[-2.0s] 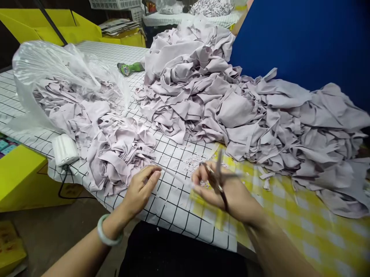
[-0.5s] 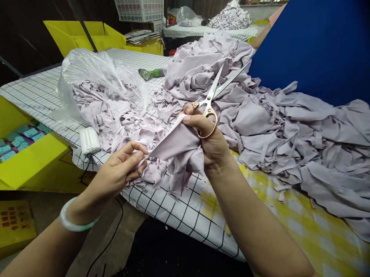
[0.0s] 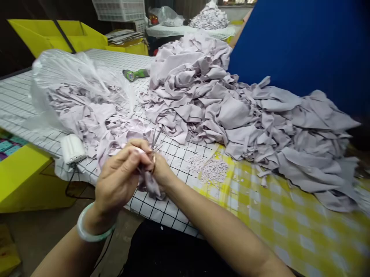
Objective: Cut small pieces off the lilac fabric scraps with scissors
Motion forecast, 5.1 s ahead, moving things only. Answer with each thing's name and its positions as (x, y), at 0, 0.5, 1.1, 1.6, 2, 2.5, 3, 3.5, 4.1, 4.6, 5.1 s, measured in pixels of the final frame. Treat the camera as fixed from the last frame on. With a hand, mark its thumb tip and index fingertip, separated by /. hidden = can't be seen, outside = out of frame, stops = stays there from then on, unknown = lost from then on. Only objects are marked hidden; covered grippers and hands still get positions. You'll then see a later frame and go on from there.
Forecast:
metal scissors with copper-gold handles: (153, 149) (214, 184) (213, 190) (217, 196) (221, 196) (251, 201) (259, 207) (196, 202) (205, 182) (215, 196) (219, 197)
lilac fabric piece: (148, 177) (186, 185) (190, 186) (178, 178) (178, 178) (177, 180) (194, 197) (184, 198) (187, 204) (194, 202) (190, 196)
left hand: (134, 152)/(146, 163) (196, 169)/(205, 183) (205, 177)/(207, 193) (212, 183)/(215, 199) (220, 185)/(222, 201) (234, 191)/(232, 206) (163, 179)/(172, 179) (175, 189)/(171, 196) (192, 172)/(195, 188) (209, 183)/(213, 195) (214, 188)/(217, 197)
right hand: (136, 157)/(146, 154) (195, 190)/(200, 184) (200, 203)/(213, 199) (204, 204)/(226, 209) (211, 200)/(229, 212) (227, 204)/(233, 207) (228, 201)/(234, 200) (183, 207)/(190, 195) (189, 190)/(191, 185) (202, 204)/(222, 209) (205, 202)/(227, 212)

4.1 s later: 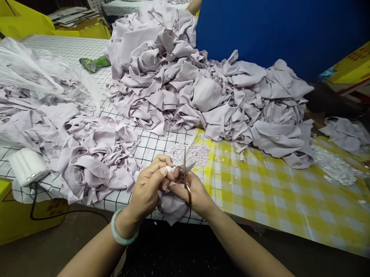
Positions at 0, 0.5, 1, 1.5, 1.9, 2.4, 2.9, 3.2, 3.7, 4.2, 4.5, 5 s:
metal scissors with copper-gold handles: (185, 174) (197, 185) (200, 186) (208, 185) (189, 201) (353, 176) (247, 145) (174, 151) (158, 171) (166, 181) (158, 160) (143, 164)
lilac fabric piece: (171, 200) (176, 197) (172, 191) (173, 188) (167, 193) (269, 157) (293, 150) stops
lilac fabric piece: hidden hidden hidden hidden hidden hidden hidden (122, 150) (137, 170) (142, 177) (144, 180) (136, 186)
left hand: (168, 168)/(173, 183) (187, 176)/(192, 186) (192, 179)/(197, 187) (204, 175)/(206, 185) (153, 177)/(159, 185) (297, 159)/(301, 139) (157, 149)/(160, 143) (137, 159)/(138, 163) (130, 163)/(130, 169) (125, 156)/(126, 160) (136, 155)/(134, 157) (132, 156)/(130, 163)
right hand: (167, 187)/(172, 179) (183, 197)/(204, 197) (186, 195)/(209, 199) (196, 187)/(216, 200) (178, 211)/(185, 194) (293, 159)/(328, 153) (219, 145)/(227, 138) (163, 157)/(171, 149) (141, 183)/(153, 173) (150, 187)/(159, 177) (145, 165)/(152, 157) (131, 174)/(138, 168)

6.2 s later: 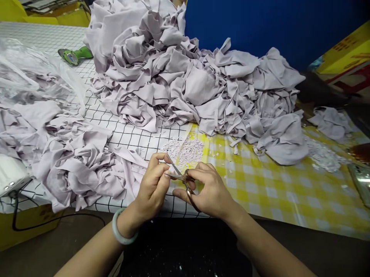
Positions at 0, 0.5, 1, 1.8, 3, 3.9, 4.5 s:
metal scissors with copper-gold handles: (184, 179) (187, 179) (194, 179) (223, 185) (169, 167) (192, 180) (207, 177)
lilac fabric piece: (134, 171) (137, 170) (144, 168) (151, 192) (149, 207) (170, 207) (174, 203)
left hand: (168, 171)/(175, 181) (174, 173)/(182, 181) (184, 171)/(190, 181) (122, 166)/(130, 153) (148, 162)/(156, 178) (185, 173)/(190, 186) (201, 166)/(201, 178)
right hand: (171, 191)/(192, 190) (175, 188)/(198, 192) (183, 182)/(204, 193) (190, 189)/(201, 185) (150, 181)/(158, 174) (180, 190)/(203, 194) (196, 179)/(218, 191)

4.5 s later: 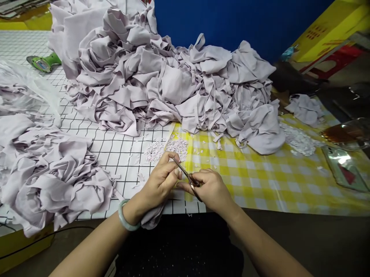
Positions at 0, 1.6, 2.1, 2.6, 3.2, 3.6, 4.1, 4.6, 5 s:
metal scissors with copper-gold handles: (188, 178) hidden (127, 174) (104, 172) (118, 190) (110, 162) (105, 155) (115, 170) (143, 177)
lilac fabric piece: hidden hidden hidden (71, 144) (55, 186) outside (80, 197) (97, 204) (89, 203)
smaller heap of lilac fabric scraps: (51, 177) (51, 177) (46, 181) (34, 147) (30, 153) stops
left hand: (178, 169)/(179, 181) (129, 120)/(132, 118) (115, 197)/(103, 183) (63, 146)/(51, 132) (27, 179)/(38, 178) (0, 183)/(38, 184) (64, 200)/(70, 207) (79, 186)/(98, 198) (106, 174)/(116, 193)

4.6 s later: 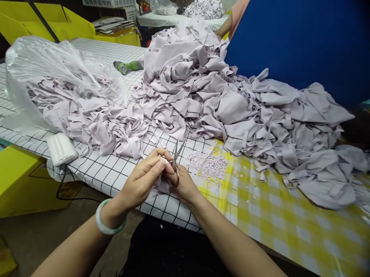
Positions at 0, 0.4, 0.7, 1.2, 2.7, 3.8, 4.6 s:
metal scissors with copper-gold handles: (175, 160) (195, 175) (199, 185) (202, 187) (208, 194) (190, 186) (198, 187)
lilac fabric piece: (164, 182) (159, 178) (156, 171) (159, 171) (169, 185) (177, 197) (176, 191)
left hand: (164, 162)/(173, 176) (176, 161)/(177, 179) (189, 170)/(188, 187) (195, 175)/(194, 192) (155, 161)/(161, 162) (179, 168)/(184, 179) (192, 178)/(195, 186)
right hand: (159, 167)/(162, 171) (176, 181)/(181, 178) (188, 197)/(204, 197) (189, 199)/(209, 202) (186, 196)/(193, 190) (177, 195)/(188, 196) (186, 192)/(206, 201)

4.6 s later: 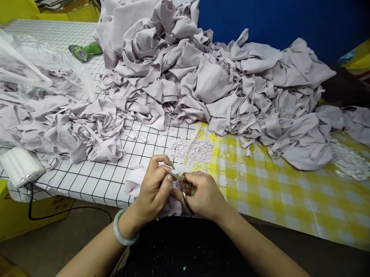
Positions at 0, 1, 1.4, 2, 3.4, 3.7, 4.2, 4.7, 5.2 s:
metal scissors with copper-gold handles: (181, 181) (203, 190) hidden (218, 118) (121, 161) (143, 160) (154, 179) (167, 230) (178, 183)
lilac fabric piece: (153, 194) (123, 218) outside hidden hidden hidden hidden hidden hidden
lilac fabric piece: hidden hidden hidden hidden (108, 154) (105, 157) (122, 167) (135, 194) (144, 201)
smaller heap of lilac fabric scraps: (71, 131) (71, 131) (71, 131) (71, 131) (45, 129) (30, 126) (46, 141) stops
left hand: (170, 175)/(174, 183) (86, 192)/(92, 187) unknown
right hand: (167, 189)/(191, 194) (166, 207)/(179, 198) outside (205, 119)/(212, 115) (120, 169)/(122, 166) (130, 172)/(138, 165) (127, 195)/(136, 188) (164, 251)/(164, 238) (152, 189)/(162, 183)

